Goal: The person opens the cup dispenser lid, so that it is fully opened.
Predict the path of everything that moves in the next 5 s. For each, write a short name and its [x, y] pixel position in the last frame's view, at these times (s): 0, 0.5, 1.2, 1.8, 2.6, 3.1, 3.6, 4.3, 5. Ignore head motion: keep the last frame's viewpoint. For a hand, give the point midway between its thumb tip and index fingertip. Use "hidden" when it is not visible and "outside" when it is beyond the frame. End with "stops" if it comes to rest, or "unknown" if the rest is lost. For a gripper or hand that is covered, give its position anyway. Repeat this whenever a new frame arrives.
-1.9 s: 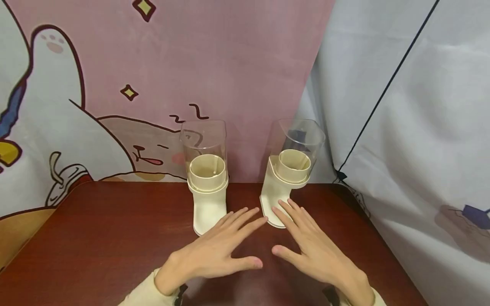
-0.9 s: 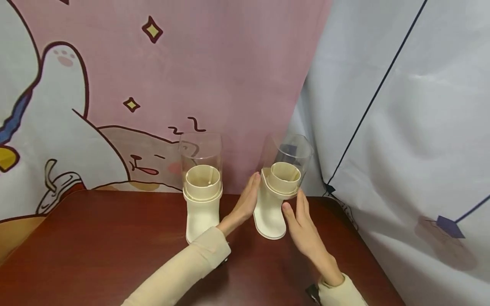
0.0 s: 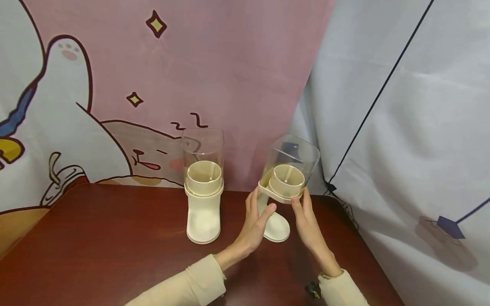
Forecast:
cream cup dispenser stand: [279, 201] [283, 201] [279, 207] [278, 220] [279, 237] stops
clear plastic dispenser lid: [291, 166] [294, 167] [295, 171] [291, 181] [289, 194] [290, 195] [295, 196] [366, 193] [359, 204]
left hand: [270, 194] [276, 198] [274, 195] [278, 213] [276, 229] stops
right hand: [305, 191] [308, 197] [324, 169] [314, 177] [316, 189] [318, 191] [324, 194] [418, 182] [388, 195]

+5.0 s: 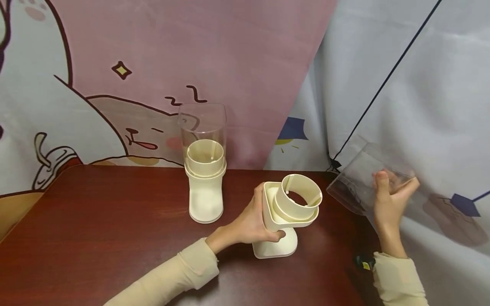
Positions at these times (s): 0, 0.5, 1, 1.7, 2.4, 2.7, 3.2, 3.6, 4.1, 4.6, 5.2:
cream cup dispenser stand: [287, 218] [286, 219] [286, 219] [287, 218] [293, 219] [290, 219] [285, 220] [289, 218] [295, 201] [305, 188] [302, 184]
clear plastic dispenser lid: [374, 181] [351, 190] [341, 193] stops
left hand: [284, 210] [284, 209] [283, 209] [283, 210] [293, 217] [285, 205] [275, 183] [296, 183] [305, 163] [315, 155] [296, 154]
right hand: [399, 170] [370, 180] [359, 184] [366, 179] [320, 190] [318, 194] [328, 185] [308, 179] [322, 172] [332, 161] [350, 168]

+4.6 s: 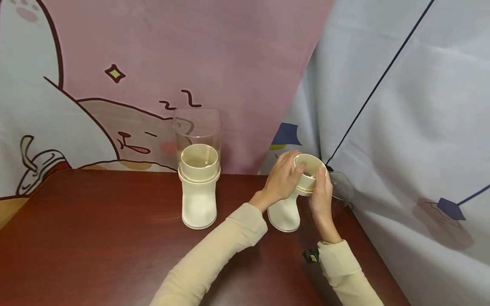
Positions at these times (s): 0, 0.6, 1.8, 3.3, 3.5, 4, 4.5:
left hand: [309, 159] [290, 159] [230, 208] [195, 156] [200, 167] [201, 175] [202, 174]
right hand: [325, 166] [343, 172] [322, 216] [222, 144] [212, 138] [207, 142] [214, 143]

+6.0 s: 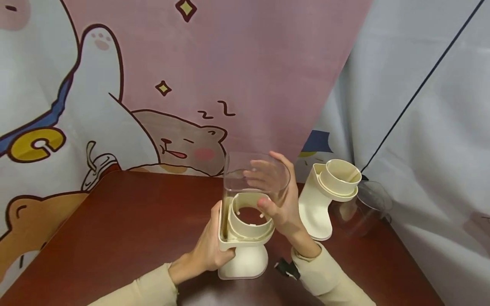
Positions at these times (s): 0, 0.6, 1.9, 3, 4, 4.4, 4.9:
clear plastic dispenser lid: [254, 190] [302, 164] [293, 161] [270, 185] [273, 187] stops
left hand: [234, 225] [237, 222] [237, 223] [237, 223] [228, 226] [237, 207] [231, 191]
right hand: [270, 176] [335, 145] [321, 143] [284, 176] [276, 180] [269, 196] [258, 189]

